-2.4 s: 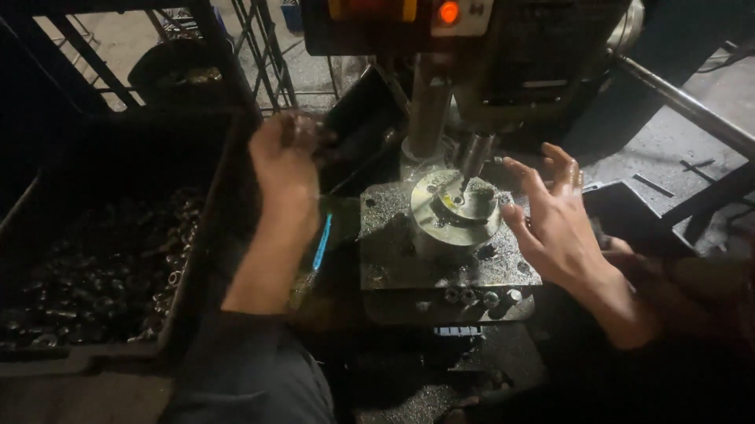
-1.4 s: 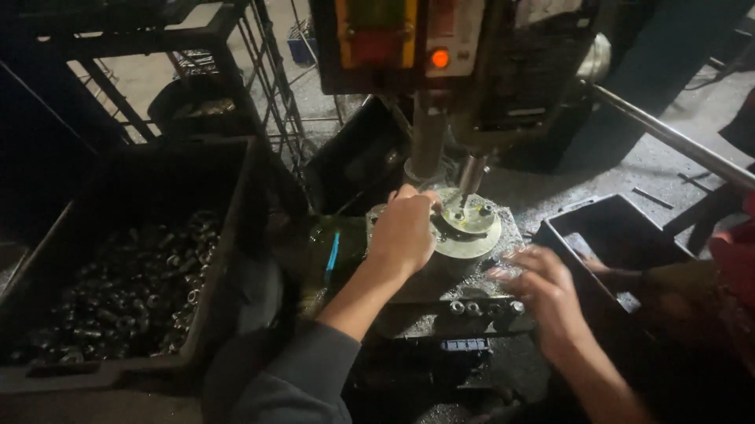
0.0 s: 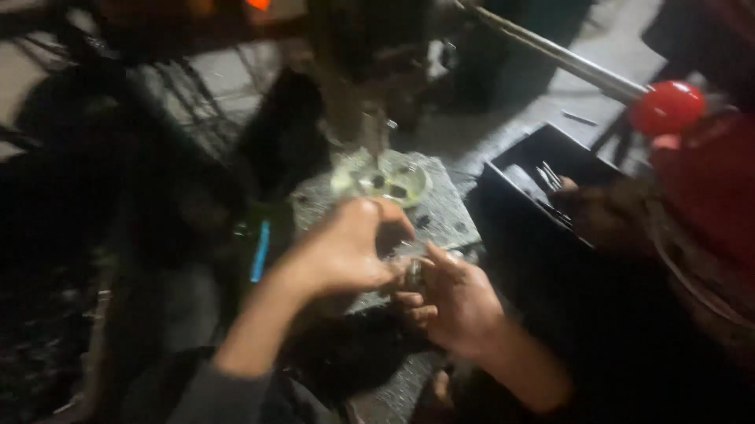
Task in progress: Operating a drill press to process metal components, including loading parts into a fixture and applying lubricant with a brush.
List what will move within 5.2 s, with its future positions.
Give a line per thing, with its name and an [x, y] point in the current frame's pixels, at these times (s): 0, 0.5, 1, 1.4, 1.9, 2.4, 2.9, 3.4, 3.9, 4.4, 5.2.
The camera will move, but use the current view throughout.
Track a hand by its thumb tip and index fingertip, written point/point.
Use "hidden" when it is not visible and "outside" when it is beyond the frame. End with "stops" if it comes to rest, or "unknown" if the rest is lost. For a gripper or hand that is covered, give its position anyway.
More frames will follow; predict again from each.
left hand: [399, 260]/[410, 240] [342, 226]/[368, 207] [295, 209]/[316, 186] [292, 211]/[317, 184] [290, 206]/[311, 186] [304, 197]/[317, 186] [307, 202]/[320, 192] [311, 201]/[324, 192] [305, 202]/[320, 194] [310, 203]/[327, 192] [309, 205]/[336, 176]
right hand: [430, 251]/[404, 280] [690, 376]/[696, 389] unknown

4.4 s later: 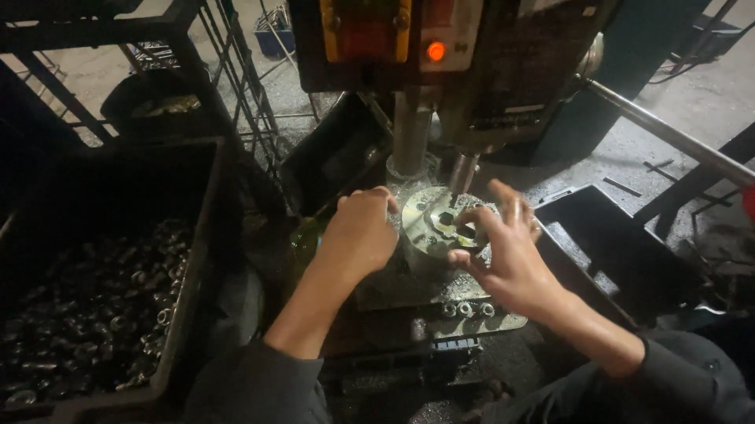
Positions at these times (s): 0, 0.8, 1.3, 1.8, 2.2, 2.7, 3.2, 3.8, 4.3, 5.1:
blue toothbrush: hidden hidden [324, 257] [324, 257] [324, 257] [324, 257] [319, 250] [313, 244] [322, 243] [316, 241]
small metal bushing: hidden hidden [404, 206] [450, 215] stops
left hand: [376, 225]/[391, 216] [373, 226]/[401, 203] [399, 221]/[408, 198] [443, 223]/[446, 189] [440, 220]/[433, 186] [422, 218]/[430, 173] [388, 208]/[401, 154] [323, 278]/[303, 251] [328, 287]/[312, 258] [323, 282]/[309, 256]
right hand: [443, 261]/[453, 229] [453, 309]/[421, 260] [467, 311]/[464, 296] [490, 285]/[500, 270] [497, 288]/[504, 270] [499, 297]/[500, 271] [478, 306]/[478, 260] [509, 277]/[499, 277] [506, 278]/[506, 275] [534, 264]/[534, 247]

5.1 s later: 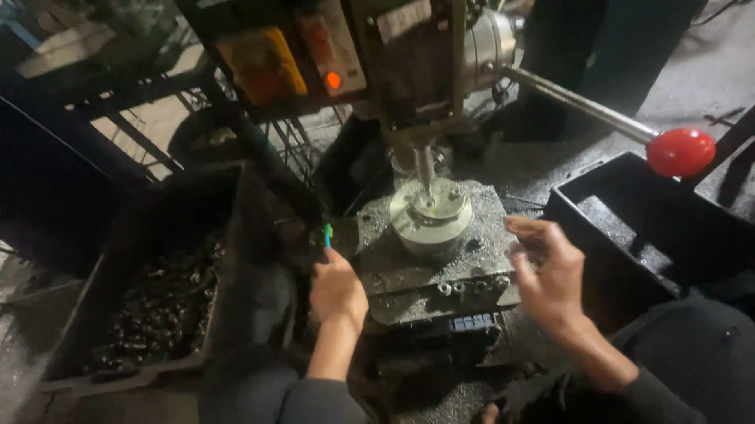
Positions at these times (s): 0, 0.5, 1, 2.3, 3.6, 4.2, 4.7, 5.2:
blue toothbrush: [328, 240] [399, 238] [411, 228] [329, 249] [334, 268] stops
drill press feed handle with red knob: [587, 106] [584, 115] hidden [564, 144] [465, 142] stops
left hand: [338, 275]/[325, 254] [393, 269]/[398, 233] [406, 263]/[408, 228] [337, 291]/[323, 254] [317, 212]/[311, 204] [323, 212]/[314, 202] [323, 211]/[312, 204] [327, 210]/[317, 200]
right hand: [516, 242]/[513, 225] outside unknown

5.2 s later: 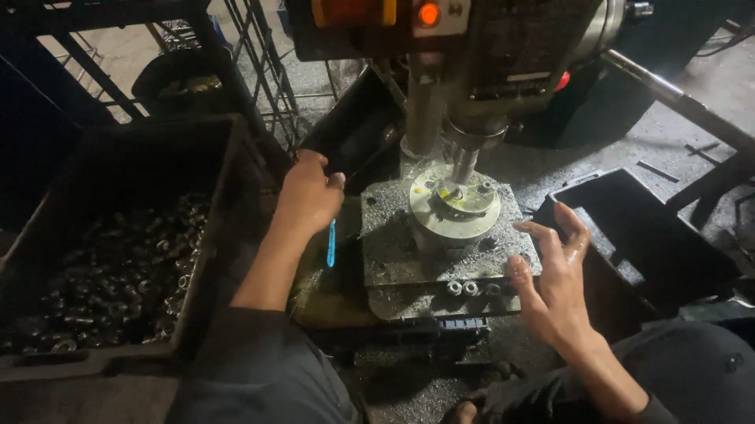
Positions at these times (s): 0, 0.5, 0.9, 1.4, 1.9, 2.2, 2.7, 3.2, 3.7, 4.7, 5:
left hand: [339, 178]/[325, 166] [343, 180]/[327, 166] [345, 182]/[332, 166] [353, 184]/[335, 165] [352, 185]/[337, 170] [366, 182]/[357, 171] [369, 182]/[358, 169] [361, 179]/[356, 168] [372, 181]/[369, 181] [358, 169]/[356, 171] [351, 165]/[346, 161]
right hand: [510, 259]/[517, 228] [489, 212]/[501, 170] [473, 220]/[480, 180] [483, 212]/[482, 177] [453, 243]/[464, 194] [427, 280]/[435, 219] [399, 271]/[417, 196] [400, 275]/[405, 196] [404, 295]/[410, 217] [376, 277]/[414, 212] [362, 263]/[374, 201]

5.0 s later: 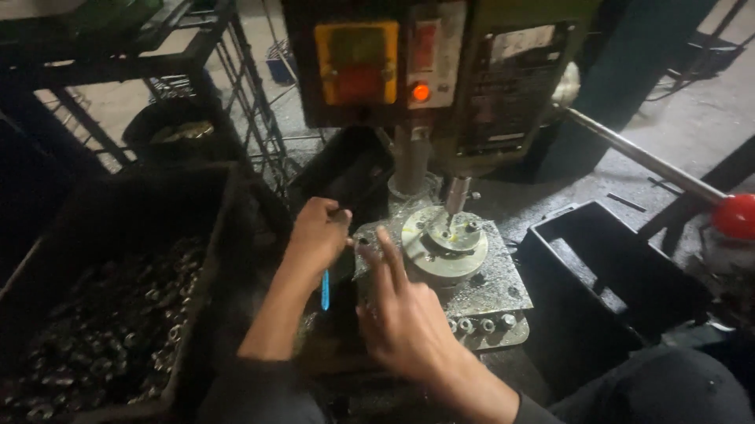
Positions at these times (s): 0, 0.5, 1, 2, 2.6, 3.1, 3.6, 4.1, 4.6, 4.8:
small metal bushing: [446, 234] [446, 234] [446, 234] [440, 237] [441, 254] hidden hidden hidden hidden hidden
left hand: [346, 210]/[340, 206] [368, 223]/[391, 199] [410, 243]/[417, 198] [447, 248]/[435, 228] [448, 266]/[445, 256] outside/[737, 376] [326, 216]/[325, 181] [363, 216]/[334, 179] [368, 225]/[337, 191] [370, 226]/[337, 193]
right hand: [360, 307]/[370, 245] [404, 326]/[396, 315] [457, 330]/[474, 287] [464, 320]/[479, 288] [500, 346]/[482, 320] unknown

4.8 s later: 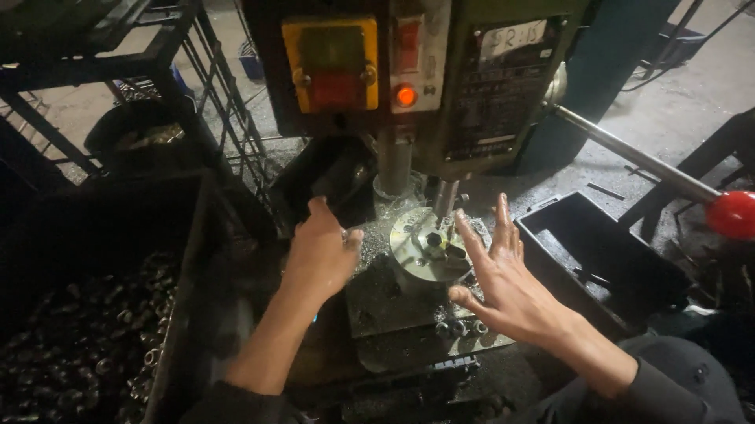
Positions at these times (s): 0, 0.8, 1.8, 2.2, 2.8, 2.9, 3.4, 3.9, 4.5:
left hand: [357, 235]/[321, 200] [360, 242]/[329, 214] [362, 247]/[329, 215] [365, 246]/[334, 214] [361, 250]/[334, 219] [362, 252]/[335, 222] [366, 256]/[342, 227] [356, 251]/[326, 220] [353, 260]/[330, 237]
right hand: [448, 293]/[450, 214] [431, 288]/[435, 238] [415, 271]/[426, 248] [429, 273]/[433, 242] [435, 281]/[427, 245] [436, 278]/[428, 243] [427, 285]/[438, 247] [425, 272]/[443, 246] [425, 266]/[436, 248]

